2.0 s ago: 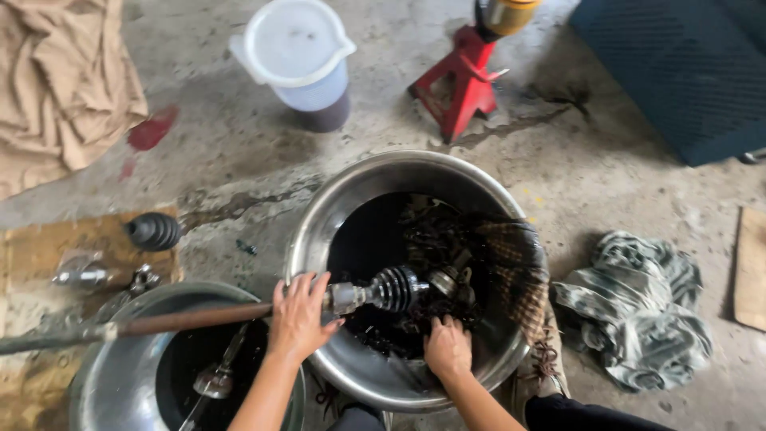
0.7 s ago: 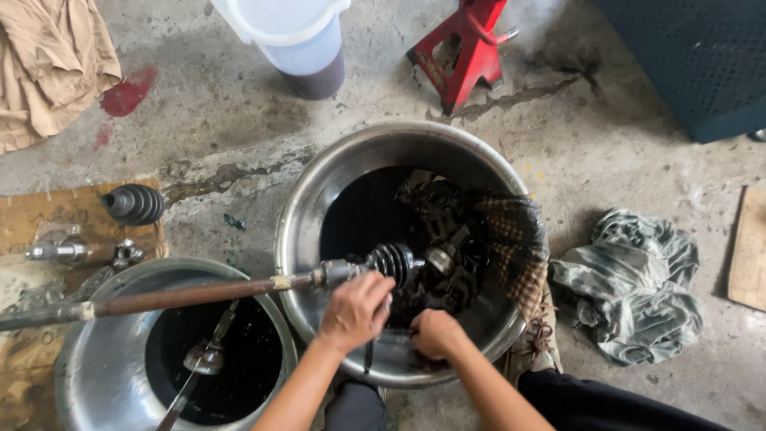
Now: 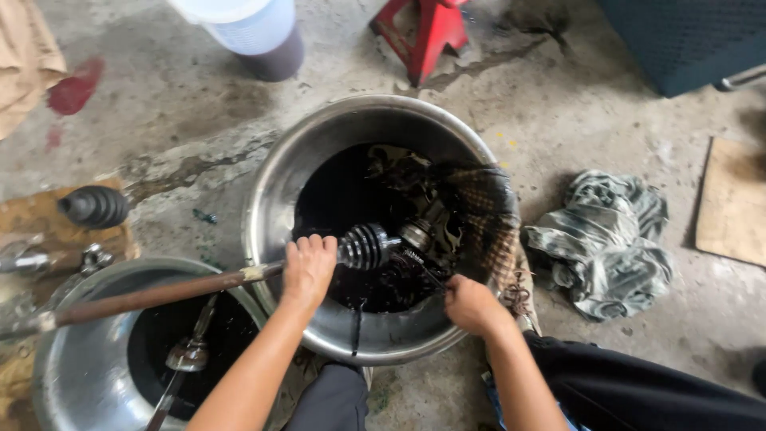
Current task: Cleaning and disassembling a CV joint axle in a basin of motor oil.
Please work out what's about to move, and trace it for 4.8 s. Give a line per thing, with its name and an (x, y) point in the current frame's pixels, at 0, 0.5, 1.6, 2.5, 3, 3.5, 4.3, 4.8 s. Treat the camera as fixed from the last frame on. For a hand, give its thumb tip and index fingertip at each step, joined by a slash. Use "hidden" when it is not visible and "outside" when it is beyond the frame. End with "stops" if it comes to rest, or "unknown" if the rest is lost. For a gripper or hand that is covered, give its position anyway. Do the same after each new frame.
CV axle with rusty shaft and black boot: (311, 260) (324, 289) (310, 353) (294, 322) (307, 311) (296, 312) (302, 303) (299, 309)
small black-handled wire brush: (429, 272) (437, 267) (407, 203) (394, 229) (403, 276) (415, 284) (417, 271) (412, 276)
left hand: (320, 257)/(323, 248) (337, 302)/(331, 288) (334, 345)/(332, 344) (309, 347)/(307, 323) (324, 339)/(311, 313) (322, 330)/(303, 307) (322, 325)/(313, 301) (328, 325)/(309, 310)
right hand: (449, 295)/(448, 289) (449, 280)/(451, 281) (407, 220)/(416, 217) (399, 242)/(411, 263) (428, 288)/(427, 285) (427, 300)/(419, 279) (435, 295)/(429, 273) (426, 305)/(414, 269)

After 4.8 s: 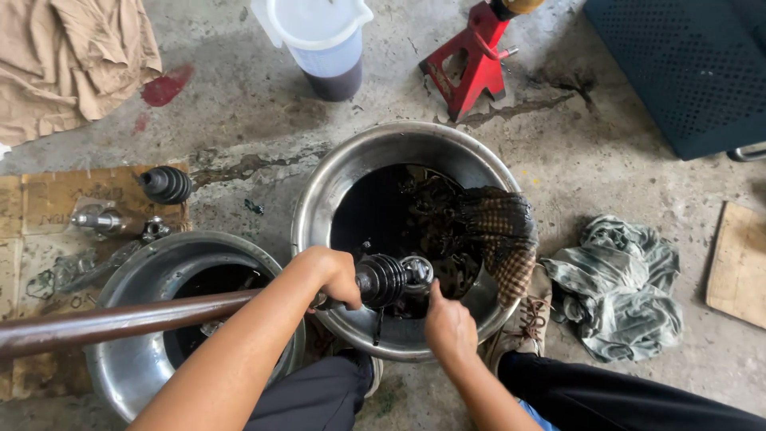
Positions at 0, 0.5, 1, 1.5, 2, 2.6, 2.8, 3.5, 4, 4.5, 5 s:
CV axle with rusty shaft and black boot: (329, 291) (315, 300) (324, 296) (336, 315) (327, 320) (335, 308) (336, 311) (339, 307) (340, 312) (332, 313) (331, 315)
small black-handled wire brush: (429, 281) (430, 266) (458, 222) (452, 222) (442, 232) (443, 245) (433, 248) (430, 255) (433, 254) (425, 271) (420, 264)
left hand: (352, 308)/(335, 296) (339, 308)/(326, 308) (352, 298)/(348, 298) (359, 304)/(356, 313) (362, 308)/(348, 317) (369, 288)/(353, 303) (369, 291)/(354, 306) (367, 291)/(350, 311) (369, 291)/(349, 312) (359, 308)/(345, 315) (356, 308)/(343, 316)
right hand: (439, 309)/(431, 276) (430, 289)/(435, 271) (432, 239)/(464, 220) (447, 240)/(453, 218) (437, 248)/(441, 228) (449, 269)/(449, 231) (444, 262)/(443, 250) (436, 269)/(437, 254) (434, 276)/(436, 255) (427, 293)/(428, 268) (423, 277)/(424, 259)

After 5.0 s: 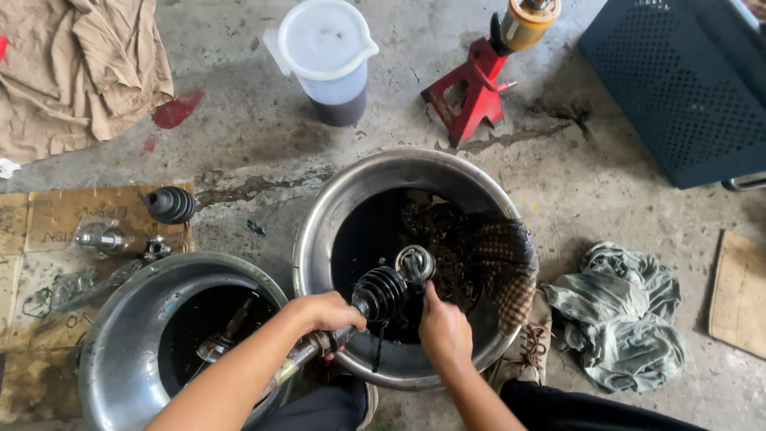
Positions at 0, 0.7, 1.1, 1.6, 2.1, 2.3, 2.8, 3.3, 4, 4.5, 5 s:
CV axle with rusty shaft and black boot: (336, 330) (333, 329) (331, 335) (325, 328) (321, 331) (321, 326) (327, 328) (323, 321) (332, 304) (335, 301) (341, 301)
small black-handled wire brush: (425, 281) (439, 291) (434, 276) (431, 298) (421, 284) (423, 290) (424, 289) (432, 278) (448, 273) (456, 274) (468, 289)
left hand: (362, 325)/(348, 332) (359, 329)/(349, 333) (355, 330)/(341, 336) (351, 333)/(333, 336) (344, 342)/(324, 335) (344, 337)/(325, 330) (344, 336)/(329, 325) (348, 328)/(328, 298) (347, 309)/(336, 291) (413, 276)/(432, 242) (430, 271)/(440, 251)
right hand: (428, 294)/(429, 276) (445, 301)/(448, 289) (437, 299)/(439, 282) (433, 313)/(434, 297) (426, 306)/(428, 295) (426, 313)/(428, 297) (427, 299)/(428, 291) (436, 296)/(436, 292) (454, 283)/(452, 298) (459, 284)/(459, 279) (467, 305)/(472, 298)

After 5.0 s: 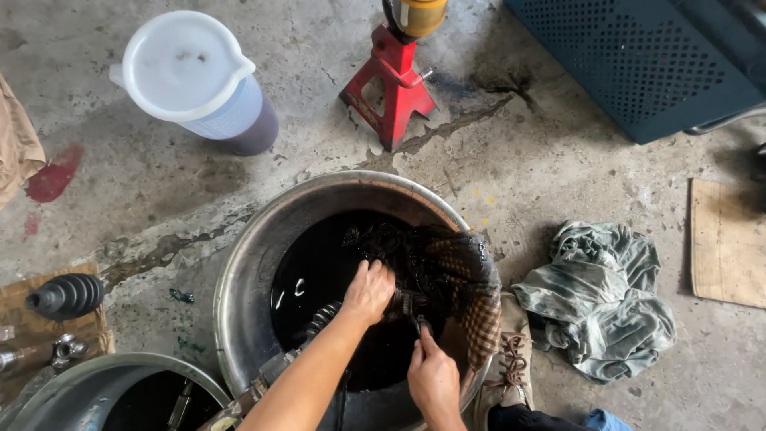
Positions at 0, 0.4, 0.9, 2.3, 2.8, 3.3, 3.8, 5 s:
CV axle with rusty shaft and black boot: (278, 369) (279, 383) (276, 382) (285, 367) (292, 374) (299, 369) (302, 373) (301, 375)
small black-handled wire brush: (416, 321) (417, 316) (429, 313) (433, 299) (442, 292) (459, 333) (445, 330) (462, 317)
left hand: (375, 302)/(383, 277) (393, 319)/(381, 283) (400, 325)/(391, 287) (404, 341)/(403, 293) (422, 347)/(416, 290) (437, 346)/(409, 296) (439, 341)/(409, 294) (426, 344)/(410, 302)
right hand: (417, 343)/(423, 329) (419, 336)/(425, 319) (436, 328)/(440, 314) (440, 318)/(444, 300) (431, 313)/(458, 299) (464, 361)/(471, 347) (453, 368)/(460, 353) (469, 336)/(476, 327)

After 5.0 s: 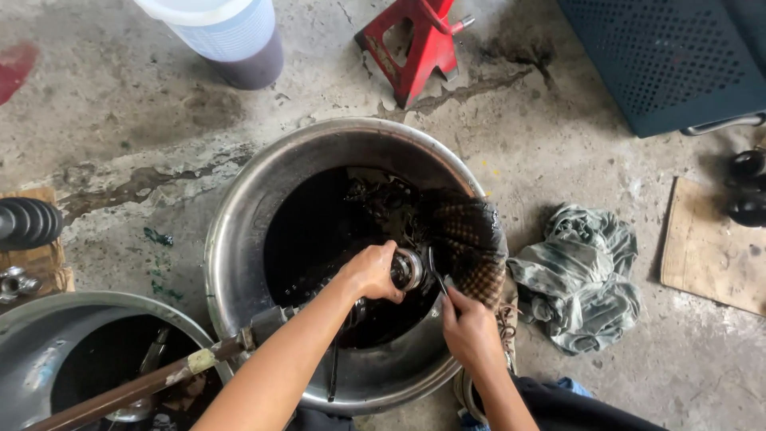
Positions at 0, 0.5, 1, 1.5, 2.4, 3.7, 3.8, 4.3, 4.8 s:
CV axle with rusty shaft and black boot: (268, 324) (263, 323) (260, 324) (252, 325) (235, 335) (251, 332) (247, 330) stops
small black-handled wire brush: (439, 279) (433, 276) (432, 287) (414, 264) (410, 265) (407, 267) (407, 277) (403, 276) (401, 306)
left hand: (400, 302)/(387, 261) (396, 306)/(386, 257) (401, 305)/(383, 261) (390, 305)/(380, 259) (391, 291)/(366, 248) (395, 266)/(363, 282) (396, 259)/(367, 278) (390, 253)/(362, 278) (386, 235)/(363, 278)
right hand: (446, 297)/(451, 290) (441, 293)/(442, 284) (439, 305)/(439, 297) (423, 282)/(425, 275) (415, 284)/(417, 278) (408, 285)/(412, 277) (407, 300)/(410, 287) (404, 296)/(407, 287) (406, 330)/(409, 321)

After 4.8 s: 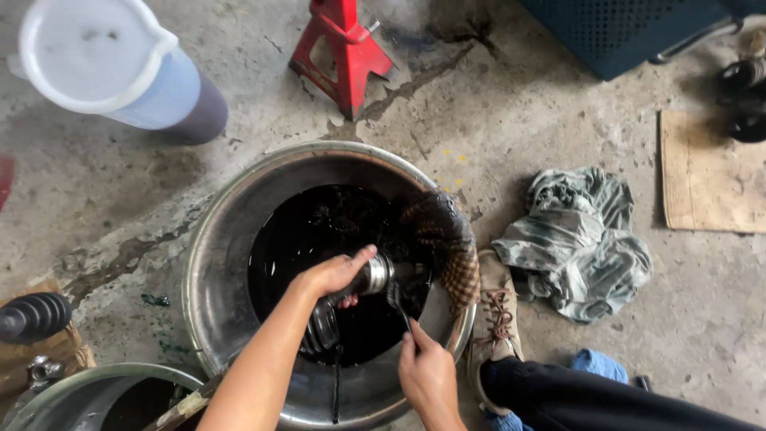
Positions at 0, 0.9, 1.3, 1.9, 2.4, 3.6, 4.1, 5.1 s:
CV axle with rusty shaft and black boot: (254, 365) (251, 365) (247, 360) (242, 359) (239, 360) (243, 358) (246, 364) (253, 365)
small black-handled wire brush: (401, 310) (401, 279) (399, 286) (393, 271) (407, 296) (409, 294) (406, 303) (431, 290)
left hand: (370, 241)/(361, 289) (376, 312)/(363, 258) (372, 301)/(358, 255) (389, 310)/(362, 299) (386, 310)/(360, 304) (381, 310)/(356, 297) (380, 314)/(358, 282) (387, 295)/(354, 276)
right hand: (409, 333)/(414, 322) (405, 304)/(410, 287) (403, 311)/(408, 293) (402, 297)/(407, 278) (414, 322)/(418, 303) (419, 317)/(422, 299) (419, 313)/(419, 310) (421, 310)/(419, 310)

